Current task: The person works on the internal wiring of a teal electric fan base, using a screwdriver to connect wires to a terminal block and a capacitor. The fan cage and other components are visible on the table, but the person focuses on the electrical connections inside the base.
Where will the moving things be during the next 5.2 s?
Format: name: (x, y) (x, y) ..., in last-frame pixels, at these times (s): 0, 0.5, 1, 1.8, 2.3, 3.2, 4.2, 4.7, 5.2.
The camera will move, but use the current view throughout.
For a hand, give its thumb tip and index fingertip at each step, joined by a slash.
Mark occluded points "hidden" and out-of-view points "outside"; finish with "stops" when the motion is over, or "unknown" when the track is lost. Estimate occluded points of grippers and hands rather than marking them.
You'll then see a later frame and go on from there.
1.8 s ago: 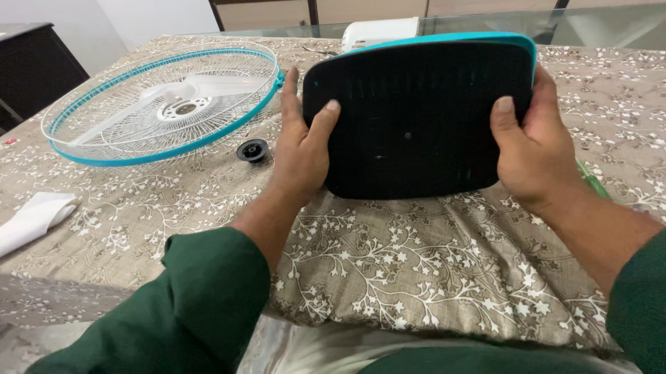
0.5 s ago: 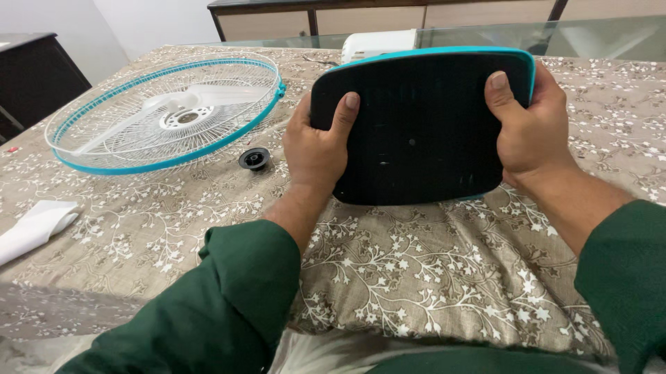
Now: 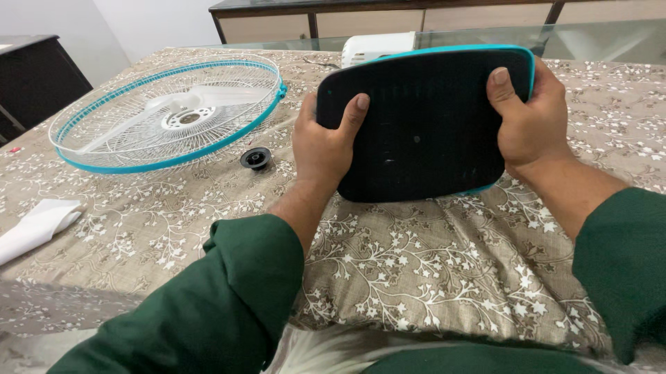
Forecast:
black slotted base cover: (421, 126) (431, 128) (434, 130) (507, 124) (509, 77) (436, 136) (431, 122) (439, 124) (432, 124)
teal fan base: (427, 51) (439, 51) (442, 54) (355, 94) (355, 94) (355, 94) (431, 47) stops
left hand: (368, 101)/(341, 103) (385, 156)/(355, 130) (389, 156)/(358, 128) (414, 169)/(361, 132) (409, 133)/(410, 103) (354, 169)/(329, 150) (382, 112)/(348, 102) (398, 112)/(357, 104) (394, 143)/(351, 115)
right hand: (497, 71)/(492, 74) (468, 138)/(492, 97) (468, 139)/(496, 101) (593, 135)/(571, 116) (584, 133)/(560, 136) (504, 181)/(534, 139) (498, 89)/(509, 70) (516, 82)/(510, 83) (502, 87)/(502, 84)

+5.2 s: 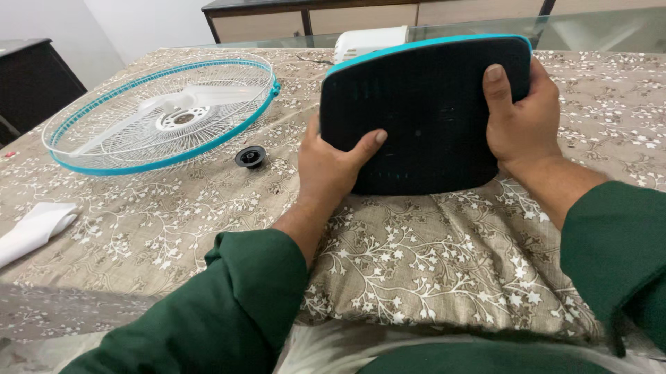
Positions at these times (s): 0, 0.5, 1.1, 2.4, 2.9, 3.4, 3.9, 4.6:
black slotted base cover: (421, 117) (436, 66) (446, 46) (531, 157) outside outside (627, 152) (627, 152)
teal fan base: (416, 44) hidden hidden (425, 110) stops
green screwdriver: hidden (580, 181) (580, 181) (580, 181) (580, 181) (580, 181) (573, 167) (438, 194)
left hand: (383, 137)/(340, 111) (392, 102)/(355, 79) (399, 101)/(356, 52) (417, 188)/(330, 111) (400, 160)/(365, 114) (412, 149)/(373, 124) (416, 155)/(401, 147) (405, 150)/(400, 144)
right hand: (488, 77)/(490, 75) (509, 30)/(509, 14) (477, 87)/(491, 55) (526, 167)/(535, 145) outside unknown

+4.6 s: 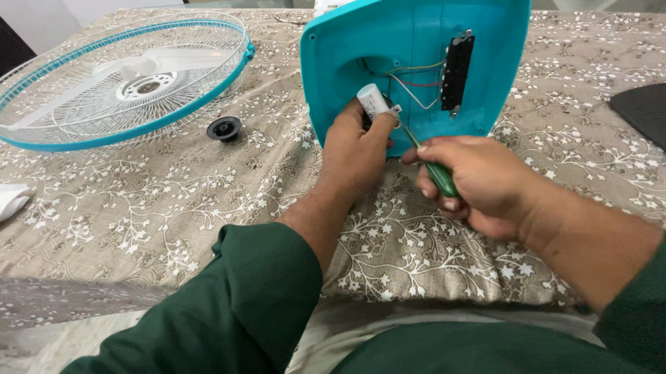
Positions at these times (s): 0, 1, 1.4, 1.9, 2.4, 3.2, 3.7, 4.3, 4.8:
green screwdriver: (429, 162) (423, 160) (430, 145) (414, 137) (423, 153) (426, 149) (417, 158) (424, 152) (421, 148)
left hand: (392, 116)/(386, 110) (389, 115)/(386, 112) (393, 116)/(383, 113) (397, 119)/(383, 115) (393, 114)/(386, 113) (396, 114)/(382, 110) (394, 113)/(381, 105) (388, 116)/(376, 91) (390, 114)/(376, 90)
right hand: (432, 147)/(417, 165) (423, 141)/(408, 155) (436, 121)/(412, 141) (409, 136)/(420, 148) (416, 129)/(411, 152) (430, 131)/(415, 142) (406, 132)/(407, 142) (422, 135)/(411, 149) (414, 138)/(420, 149)

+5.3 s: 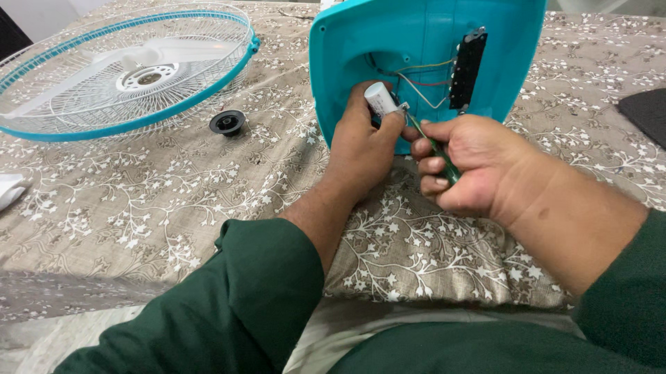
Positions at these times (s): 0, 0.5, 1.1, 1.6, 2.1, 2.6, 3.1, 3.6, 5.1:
green screwdriver: (434, 148) (429, 152) (439, 145) (443, 140) (422, 155) (426, 169) (429, 158) (425, 154) (422, 150)
right hand: (423, 125)/(411, 136) (421, 126)/(412, 135) (414, 115)/(421, 129) (427, 116)/(419, 122) (408, 121)/(417, 128) (415, 131)/(412, 140) (425, 128)/(406, 135) (422, 124)/(409, 133) (434, 126)/(407, 145)

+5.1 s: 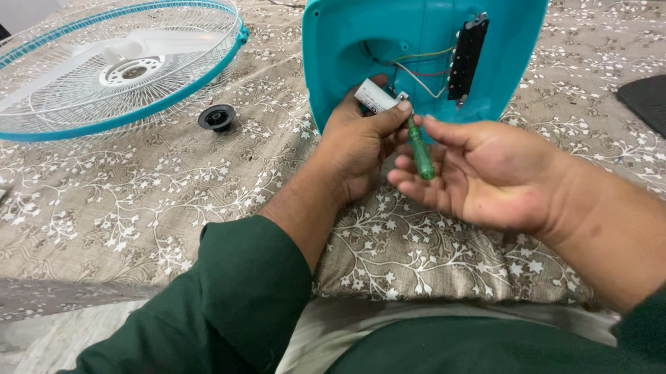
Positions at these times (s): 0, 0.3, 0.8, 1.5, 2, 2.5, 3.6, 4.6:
green screwdriver: (418, 144) (422, 138) (420, 139) (471, 95) (471, 72) (476, 82) (477, 88) (472, 112)
white cylindrical capacitor: (376, 98) (375, 98) (372, 98) (372, 99) (374, 107) (378, 106) (393, 110) (371, 92)
small metal screw: hidden hidden hidden hidden hidden hidden (412, 112) (422, 151)
left hand: (403, 104)/(387, 82) (405, 104)/(386, 83) (400, 105)/(386, 85) (401, 109)/(392, 99) (401, 119)/(395, 106) (400, 117)/(381, 91) (407, 125)/(395, 95) (374, 87)/(366, 73)
right hand: (430, 119)/(403, 139) (439, 134)/(415, 143) (429, 139)/(408, 152) (421, 132)/(434, 134) (406, 106)/(422, 97) (407, 101)/(408, 103) (418, 110)/(415, 110) (424, 146)/(445, 147)

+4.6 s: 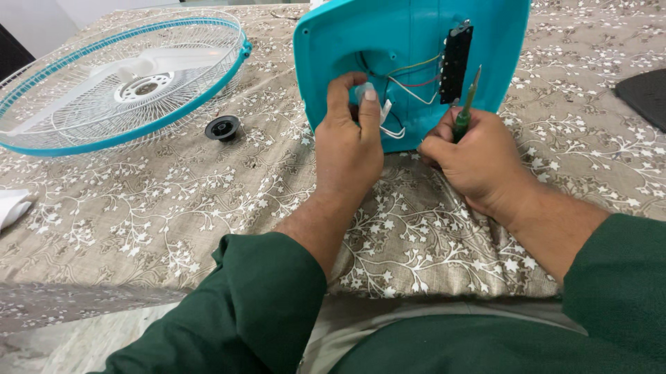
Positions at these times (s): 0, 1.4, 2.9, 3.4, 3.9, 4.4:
green screwdriver: (466, 110) (467, 111) (467, 111) (462, 110) (453, 86) (435, 92)
white cylindrical capacitor: (366, 96) (369, 110) (377, 98) (381, 102) (379, 99) (377, 94)
small metal screw: (419, 151) (420, 151) (419, 141) (408, 136) (405, 109) (393, 112)
left hand: (369, 91)/(360, 78) (359, 99)/(384, 116) (370, 96)/(375, 73) (386, 100)/(368, 89) (375, 104)/(370, 81) (371, 100)/(371, 78)
right hand: (422, 146)/(442, 146) (424, 145)/(441, 145) (421, 147)/(441, 145) (413, 142)/(443, 147) (407, 114)/(432, 121) (395, 120)/(422, 129)

